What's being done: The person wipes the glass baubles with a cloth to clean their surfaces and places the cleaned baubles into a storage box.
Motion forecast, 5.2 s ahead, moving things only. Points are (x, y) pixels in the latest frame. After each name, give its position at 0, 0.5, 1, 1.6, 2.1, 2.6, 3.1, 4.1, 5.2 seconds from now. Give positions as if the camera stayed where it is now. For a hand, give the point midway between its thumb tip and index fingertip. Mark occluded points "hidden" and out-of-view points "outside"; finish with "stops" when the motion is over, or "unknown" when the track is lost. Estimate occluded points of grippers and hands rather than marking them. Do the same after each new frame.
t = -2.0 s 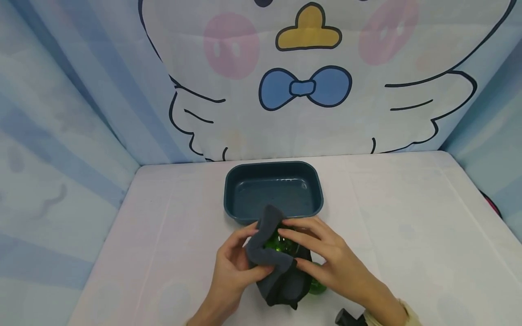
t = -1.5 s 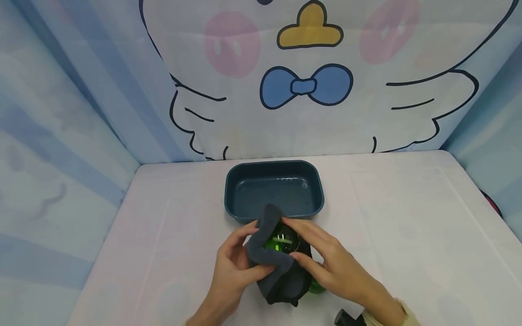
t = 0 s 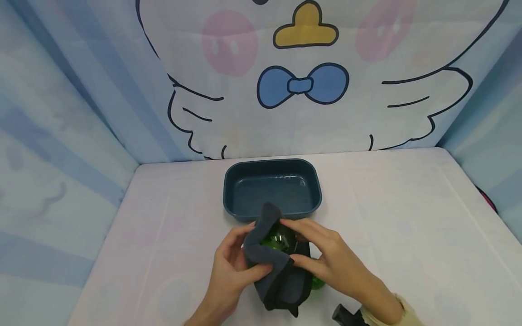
dark gray cloth: (275, 266) (275, 266) (275, 264) (267, 261) (259, 261) (252, 266) (251, 268) (252, 272) (254, 272)
green glass bauble: (280, 240) (279, 241) (277, 239) (272, 235) (277, 216) (276, 200) (275, 193) (277, 199) (286, 204)
left hand: (267, 242) (266, 243) (265, 241) (258, 239) (246, 246) (239, 252) (239, 254) stops
right hand: (285, 237) (286, 240) (284, 234) (280, 232) (283, 214) (281, 198) (278, 191) (278, 194) (291, 196)

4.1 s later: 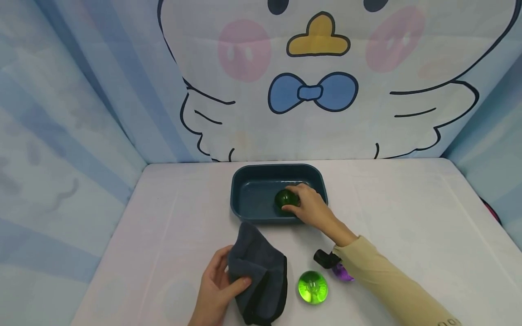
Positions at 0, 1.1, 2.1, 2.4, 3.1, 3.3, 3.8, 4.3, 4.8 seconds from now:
dark gray cloth: (259, 273) (261, 274) (260, 273) (261, 273) (261, 274) (262, 273) (264, 273) (266, 266) (274, 265)
green glass bauble: (286, 202) (297, 207) stops
green glass bauble: (312, 287) (312, 287) (312, 287) (312, 287) (322, 289) (322, 288) (319, 266) (314, 248) (307, 248)
left hand: (248, 258) (250, 257) (248, 257) (250, 257) (250, 258) (251, 257) (252, 257) (256, 249) (266, 248)
right hand: (285, 198) (299, 200) (306, 278) (309, 293) (309, 290) (309, 288) (306, 264) (300, 248) (294, 246)

